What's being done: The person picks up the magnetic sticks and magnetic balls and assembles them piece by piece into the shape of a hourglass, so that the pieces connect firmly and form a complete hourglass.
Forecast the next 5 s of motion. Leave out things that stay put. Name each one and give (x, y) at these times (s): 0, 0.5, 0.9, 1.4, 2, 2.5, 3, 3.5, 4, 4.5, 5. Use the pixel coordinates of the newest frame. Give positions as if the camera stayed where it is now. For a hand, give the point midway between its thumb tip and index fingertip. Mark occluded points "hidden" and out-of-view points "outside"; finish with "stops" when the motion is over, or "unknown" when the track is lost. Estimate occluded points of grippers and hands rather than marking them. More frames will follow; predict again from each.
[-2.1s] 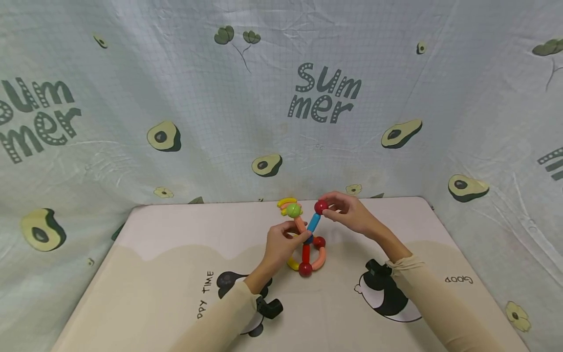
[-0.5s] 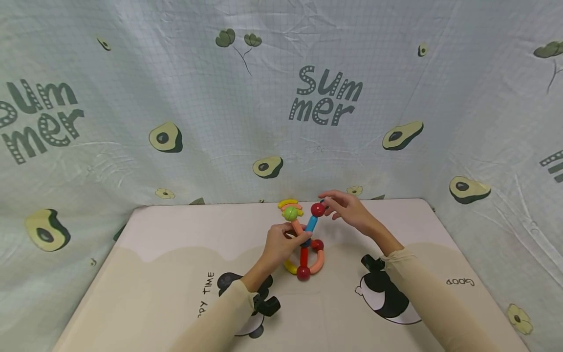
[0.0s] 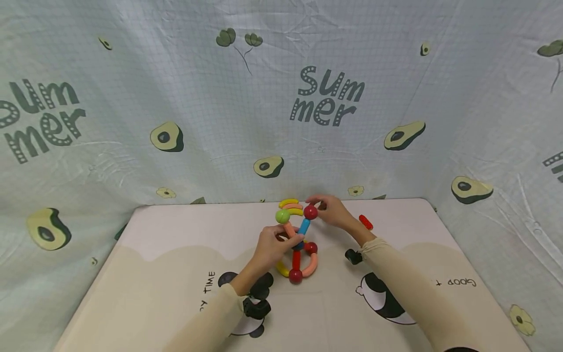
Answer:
yellow curved magnetic stick: (295, 211) (295, 211) (287, 215) (293, 215) (302, 219) (291, 203) (280, 202) (281, 206) (282, 219) (286, 223) (287, 222)
right hand: (305, 208) (290, 211) (286, 214) (290, 215) (301, 211) (295, 196) (285, 197) (281, 203) (281, 206) stops

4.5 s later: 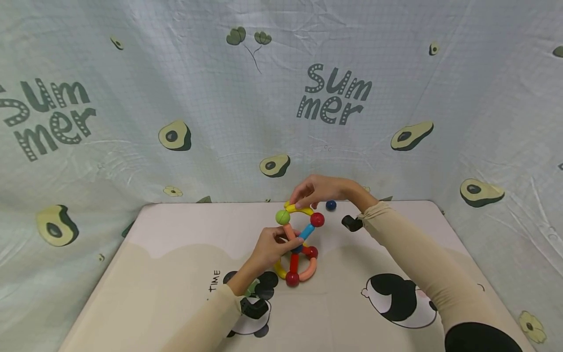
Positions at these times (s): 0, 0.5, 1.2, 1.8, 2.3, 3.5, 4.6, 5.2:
red magnetic ball: (318, 220) (317, 217) (315, 214) (314, 216) (313, 215) (313, 212) stops
right hand: (290, 208) (289, 207) (287, 206) (286, 207) (285, 207) (285, 204) (328, 193) (352, 203)

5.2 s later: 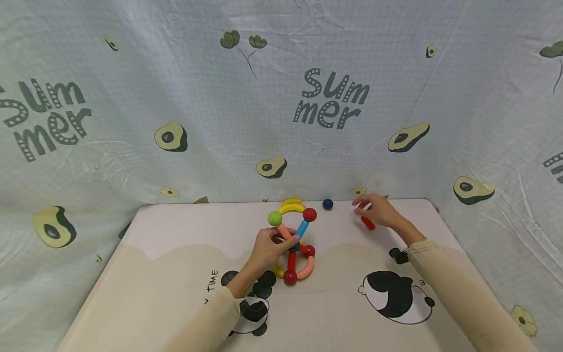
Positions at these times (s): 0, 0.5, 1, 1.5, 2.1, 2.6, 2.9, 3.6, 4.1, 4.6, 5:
red straight magnetic stick: (368, 223) (368, 227) (367, 225) (365, 225) (359, 228) (345, 225) (336, 228) (339, 233) (338, 234) (331, 241) (327, 242)
left hand: (294, 235) (292, 238) (292, 238) (292, 238) (290, 240) (290, 235) (290, 238) (281, 231) (282, 212) stops
right hand: (350, 209) (359, 219) (359, 224) (359, 224) (352, 227) (338, 223) (328, 225) (332, 230) (330, 231) (323, 239) (320, 240)

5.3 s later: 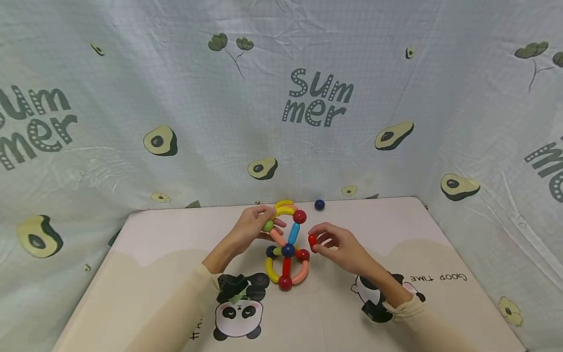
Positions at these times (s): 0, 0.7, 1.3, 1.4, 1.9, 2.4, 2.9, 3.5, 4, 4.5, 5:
red magnetic ball: (299, 216) (294, 217) (293, 217) (293, 217) (292, 216) (292, 217) (291, 217) (291, 216) (287, 216) (285, 216) (284, 219)
yellow curved magnetic stick: (282, 210) (278, 214) (276, 216) (276, 215) (275, 216) (275, 216) (275, 216) (274, 216) (271, 217) (269, 219) (268, 221)
red straight magnetic stick: (313, 242) (308, 248) (298, 246) (295, 245) stops
left hand: (274, 213) (272, 214) (271, 216) (271, 216) (271, 217) (272, 218) (270, 216) (270, 214) (267, 215) (264, 217) (263, 219)
right hand: (307, 241) (302, 247) (294, 243) (292, 243) (288, 244) (289, 244) (289, 245) (290, 245) (289, 243) (292, 242) (317, 209)

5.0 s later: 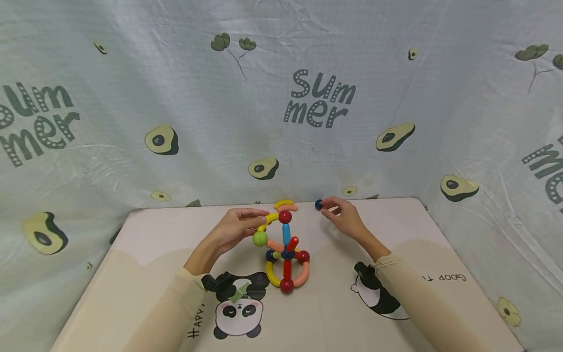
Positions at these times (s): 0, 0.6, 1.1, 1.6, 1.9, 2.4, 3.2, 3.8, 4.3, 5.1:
dark blue magnetic ball: (319, 204) (320, 204) (320, 205) (309, 211) (304, 227) (298, 234) (288, 231) stops
right hand: (317, 208) (318, 202) (317, 205) (308, 213) (304, 229) (298, 238) (287, 233) (287, 233) (294, 213) (281, 208)

